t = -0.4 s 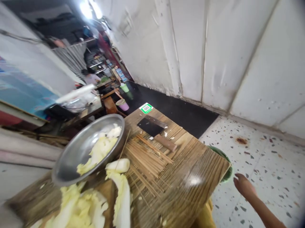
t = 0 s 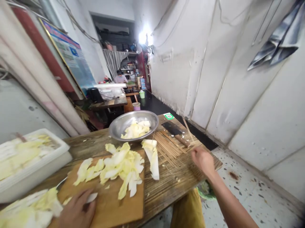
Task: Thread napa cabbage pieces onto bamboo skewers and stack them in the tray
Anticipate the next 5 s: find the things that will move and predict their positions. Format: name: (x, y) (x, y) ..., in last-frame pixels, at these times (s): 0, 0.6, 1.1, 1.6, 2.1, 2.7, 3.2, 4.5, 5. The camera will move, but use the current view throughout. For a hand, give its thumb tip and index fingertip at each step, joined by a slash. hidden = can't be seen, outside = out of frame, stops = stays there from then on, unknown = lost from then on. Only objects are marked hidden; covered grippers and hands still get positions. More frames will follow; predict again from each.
thin bamboo skewer: (189, 131) hidden hidden hidden (171, 180) outside outside outside outside
broad napa cabbage piece: (194, 145) hidden hidden hidden (157, 175) outside outside outside outside
narrow white napa cabbage piece: (91, 198) (88, 201) (89, 201) (88, 202) (88, 201) outside outside outside outside
left hand: (93, 198)/(92, 192) (90, 203)/(91, 193) (90, 203)/(91, 196) (91, 203)/(92, 196) (87, 204)/(91, 196) outside outside outside outside
right hand: (192, 151)/(193, 151) (182, 164)/(184, 160) unknown

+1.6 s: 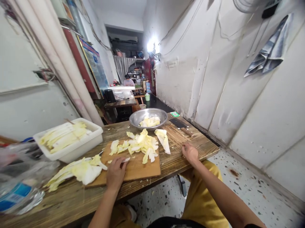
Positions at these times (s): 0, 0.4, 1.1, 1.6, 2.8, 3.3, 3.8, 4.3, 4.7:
thin bamboo skewer: hidden (181, 149) (157, 174) (153, 173) (158, 173) stops
broad napa cabbage piece: hidden (170, 146) (157, 176) (155, 175) (162, 177) stops
narrow white napa cabbage piece: (125, 160) (125, 159) (125, 188) (126, 182) (134, 180) stops
left hand: (127, 160)/(126, 158) (126, 160)/(127, 157) (126, 175)/(128, 176) (126, 170)/(129, 175) (136, 169)/(139, 175) (139, 169)/(143, 176) (137, 169)/(139, 174) stops
right hand: (180, 147)/(181, 144) (175, 148)/(173, 147) (168, 178)/(159, 174) (165, 177)/(154, 173) (170, 178)/(162, 177) stops

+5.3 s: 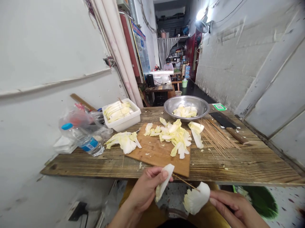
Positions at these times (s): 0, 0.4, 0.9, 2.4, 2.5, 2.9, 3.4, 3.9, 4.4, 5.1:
thin bamboo skewer: (192, 186) (193, 186) (192, 186) hidden (191, 166) (184, 169) stops
broad napa cabbage piece: (197, 198) (197, 198) (195, 197) hidden (194, 178) (189, 182) (188, 183) (188, 184) (187, 185) (187, 188)
narrow white napa cabbage piece: (164, 182) (165, 183) (172, 186) hidden (190, 170) (185, 174) (184, 175) (183, 176) (182, 177) (182, 180)
short yellow-tipped napa cabbage piece: hidden hidden hidden (140, 136) (153, 143) (159, 165) (160, 169) stops
left hand: (168, 172)/(170, 180) (170, 173)/(172, 181) (179, 178)/(178, 181) (145, 138)/(149, 136) (153, 142)/(156, 140) (163, 157)/(165, 153) (164, 159)/(165, 158) (163, 159)/(163, 161) (164, 160)/(164, 164) (166, 159)/(167, 164)
right hand: (208, 203)/(197, 196) (209, 200)/(195, 194) (206, 195)/(193, 195) unknown

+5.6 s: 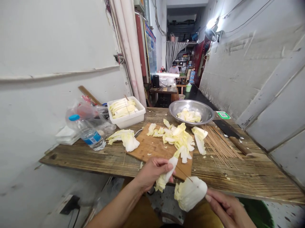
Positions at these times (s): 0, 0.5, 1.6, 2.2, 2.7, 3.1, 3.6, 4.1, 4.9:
short yellow-tipped napa cabbage piece: (166, 174) (175, 176) hidden hidden hidden hidden (184, 181) stops
long pale napa cabbage strip: hidden hidden (128, 143) (129, 144) (132, 144) (148, 146) (168, 175) (166, 173) (166, 172)
left hand: (174, 165)/(175, 172) (181, 172)/(181, 178) (131, 144)/(133, 141) (127, 146)/(130, 142) (132, 149)/(134, 147) (143, 136)/(147, 136) (171, 158)/(168, 161) (172, 163)/(171, 166) (172, 161)/(171, 164)

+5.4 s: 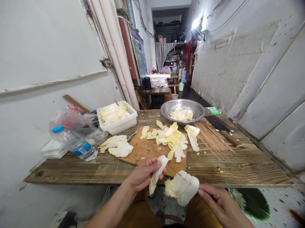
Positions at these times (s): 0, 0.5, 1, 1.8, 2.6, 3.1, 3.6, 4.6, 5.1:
thin bamboo skewer: (181, 175) (180, 177) (181, 179) (183, 177) (183, 159) (182, 162) (182, 166) hidden (102, 100)
broad napa cabbage piece: (188, 193) (189, 198) (190, 203) (191, 201) (181, 176) (183, 175) (182, 180) hidden (98, 114)
narrow white napa cabbage piece: (183, 187) (182, 192) (183, 196) (182, 196) (177, 170) (179, 169) (178, 174) hidden (91, 110)
short yellow-tipped napa cabbage piece: (176, 182) (175, 187) (175, 191) (173, 190) (173, 163) (175, 163) (174, 167) hidden (85, 107)
long pale napa cabbage strip: (157, 174) (157, 174) (160, 175) (159, 175) (168, 156) (169, 158) (170, 160) hidden (81, 104)
left hand: (163, 163)/(163, 167) (162, 164)/(163, 169) (166, 168)/(167, 174) (169, 171)/(172, 174) (168, 163)/(167, 148) (171, 170)/(172, 164) (170, 160)/(172, 155) (149, 150)/(152, 147) (152, 156)/(153, 161)
right hand: (197, 193)/(186, 184) (198, 194)/(186, 189) (199, 195)/(187, 192) (199, 192)/(189, 191) (192, 171)/(188, 179) (193, 173)/(184, 170) (191, 179)/(183, 175) unknown

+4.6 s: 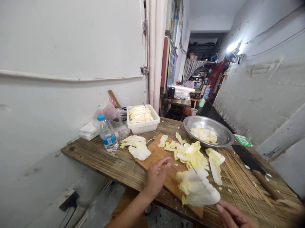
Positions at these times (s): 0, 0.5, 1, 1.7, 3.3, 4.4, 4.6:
thin bamboo skewer: hidden (145, 104) (142, 115) (149, 118) stops
broad napa cabbage piece: hidden (138, 115) (134, 118) (142, 120) stops
narrow white napa cabbage piece: hidden (135, 111) (132, 115) (142, 117) stops
short yellow-tipped napa cabbage piece: hidden (132, 107) (131, 112) (142, 114) stops
long pale napa cabbage strip: hidden (130, 104) (131, 109) (141, 110) stops
thin bamboo skewer: hidden hidden hidden hidden (214, 202) (197, 196) (197, 198)
long tapered napa cabbage piece: (140, 152) (140, 152) (140, 152) (140, 152) (166, 167) (174, 196) (173, 197)
left hand: (171, 165)/(172, 161) (168, 170)/(168, 176) (168, 172)/(167, 178) (167, 175)/(161, 182) (161, 155)/(162, 154) (176, 178)/(176, 179) (177, 178)/(177, 179)

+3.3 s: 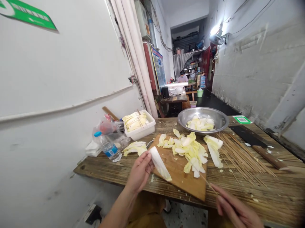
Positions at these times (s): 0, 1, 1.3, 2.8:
thin bamboo skewer: (209, 184) (193, 183) (193, 185) (190, 189)
long tapered napa cabbage piece: (160, 163) (171, 187) (170, 188) (176, 192)
left hand: (151, 154)/(154, 152) (171, 171)/(171, 172) (171, 171)/(172, 172) (179, 179)/(183, 183)
right hand: (220, 203)/(211, 185) (218, 207)/(202, 189) (220, 210)/(204, 192) (209, 207)/(193, 190)

